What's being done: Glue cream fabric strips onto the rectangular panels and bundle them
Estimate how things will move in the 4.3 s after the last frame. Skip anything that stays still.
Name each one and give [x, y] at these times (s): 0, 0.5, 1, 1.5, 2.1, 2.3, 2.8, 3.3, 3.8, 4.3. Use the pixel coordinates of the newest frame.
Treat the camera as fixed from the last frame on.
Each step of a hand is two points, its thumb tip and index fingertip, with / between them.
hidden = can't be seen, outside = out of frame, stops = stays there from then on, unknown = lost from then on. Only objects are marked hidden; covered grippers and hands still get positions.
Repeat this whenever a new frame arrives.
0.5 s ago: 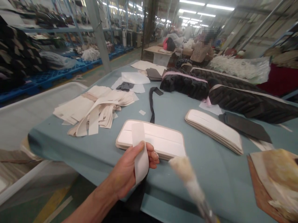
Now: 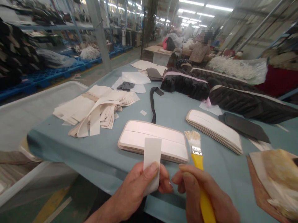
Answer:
yellow-handled glue brush: [200, 173] [169, 172] [168, 162] [170, 163] [159, 130] [148, 123] [138, 131] [142, 130] [138, 124] [139, 124]
cream fabric strip: [152, 170] [152, 167] [155, 163] [154, 154] [151, 150] [142, 141] [130, 141] [135, 138] [135, 134] [138, 135]
cream fabric strip: [152, 172] [148, 169] [145, 165] [143, 159] [116, 170] [100, 170] [110, 148] [113, 158] stops
left hand: [158, 163]/[167, 185] [155, 168]/[173, 183] [150, 164]/[167, 172] [148, 159]/[163, 160] [121, 159]/[119, 171] [120, 154]/[103, 163] [120, 135]/[119, 152] [120, 147]/[121, 145] [117, 147]/[122, 140] [118, 146]/[123, 141]
right hand: [183, 170]/[176, 175] [154, 168]/[155, 176] [150, 162]/[159, 173] [153, 157]/[161, 163] [148, 132]/[155, 135] [141, 126]/[144, 127] [128, 135]/[135, 135] [132, 132]/[137, 133] [132, 129]/[135, 128] [134, 129]/[136, 128]

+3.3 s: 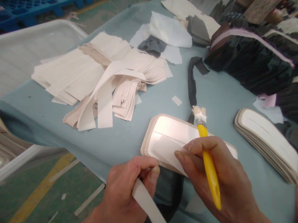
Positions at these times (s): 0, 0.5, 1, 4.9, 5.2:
yellow-handled glue brush: [207, 155] [189, 132] [186, 131] [269, 167] [294, 170]
cream fabric strip: [189, 166] [187, 156] [187, 155] [193, 144] [201, 149]
cream fabric strip: [145, 199] [140, 189] [140, 190] [130, 163] [136, 171]
left hand: [152, 169]/[156, 170] [142, 159]/[152, 151] [143, 158]/[152, 152] [144, 145]/[148, 134] [152, 148]/[153, 137]
right hand: [178, 149]/[189, 154] [171, 136]/[179, 137] [172, 134]/[178, 134] [246, 165]/[248, 166] [260, 163]/[263, 167]

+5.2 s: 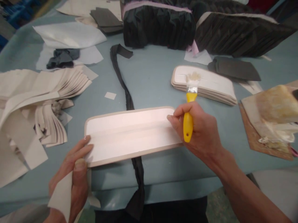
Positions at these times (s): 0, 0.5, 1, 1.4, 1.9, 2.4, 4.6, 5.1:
yellow-handled glue brush: [190, 108] [154, 108] [149, 106] [148, 105] [147, 107] [151, 108] [219, 76] [202, 86]
cream fabric strip: [68, 192] [77, 189] [76, 197] [118, 180] [113, 187] [112, 188] hidden [90, 189]
white rectangular panel with beige edge: [205, 82] [205, 82] [205, 82] [205, 82] [205, 82] [205, 82] [197, 79] [179, 94]
left hand: [84, 160]/[92, 147] [85, 159]/[94, 147] [62, 164]/[83, 148] [130, 150]/[137, 135] [119, 153]/[123, 135] [120, 154]/[125, 136] unknown
right hand: [171, 116]/[177, 117] [145, 117]/[146, 117] [139, 119]/[142, 115] [138, 120]/[141, 115] [133, 125]/[140, 115] [139, 128]/[144, 116] [201, 89]/[207, 84] unknown

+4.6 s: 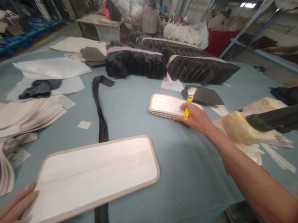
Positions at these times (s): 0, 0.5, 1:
yellow-handled glue brush: [189, 104] [171, 117] [135, 144]
white rectangular panel with beige edge: [173, 105] [151, 123] [107, 159]

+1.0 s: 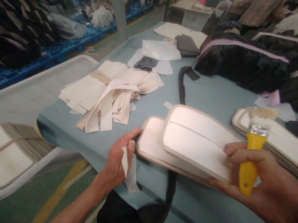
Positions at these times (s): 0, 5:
yellow-handled glue brush: [254, 149] [238, 158]
cream fabric strip: [130, 167] [138, 169]
white rectangular panel with beige edge: [205, 142] [189, 150]
left hand: [132, 143]/[139, 130] [135, 147]/[143, 139]
right hand: [215, 176]/[233, 162] [231, 151]/[236, 158]

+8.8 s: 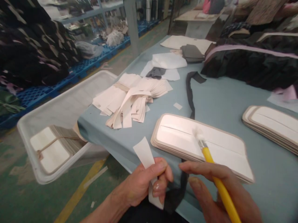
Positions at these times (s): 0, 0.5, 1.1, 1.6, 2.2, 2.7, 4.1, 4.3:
yellow-handled glue brush: [216, 173] [219, 190] [232, 191] [197, 132] [184, 117] [182, 117] [186, 119] [185, 118]
cream fabric strip: [150, 170] [187, 205] [202, 195] [183, 145] [177, 130] [179, 131] [184, 133] [183, 132]
left hand: [167, 161]/[168, 180] outside [198, 176]/[184, 187] [158, 135]/[158, 142] [152, 130]/[154, 135] [153, 129]/[155, 133] [155, 127]/[158, 128] [155, 127]/[158, 127]
right hand: [192, 174]/[191, 169] [198, 190]/[204, 193] [209, 188]/[217, 199] [184, 137]/[186, 139] [174, 122]/[176, 123] [174, 122]/[175, 122] [178, 123]/[178, 123] [177, 122]/[178, 123]

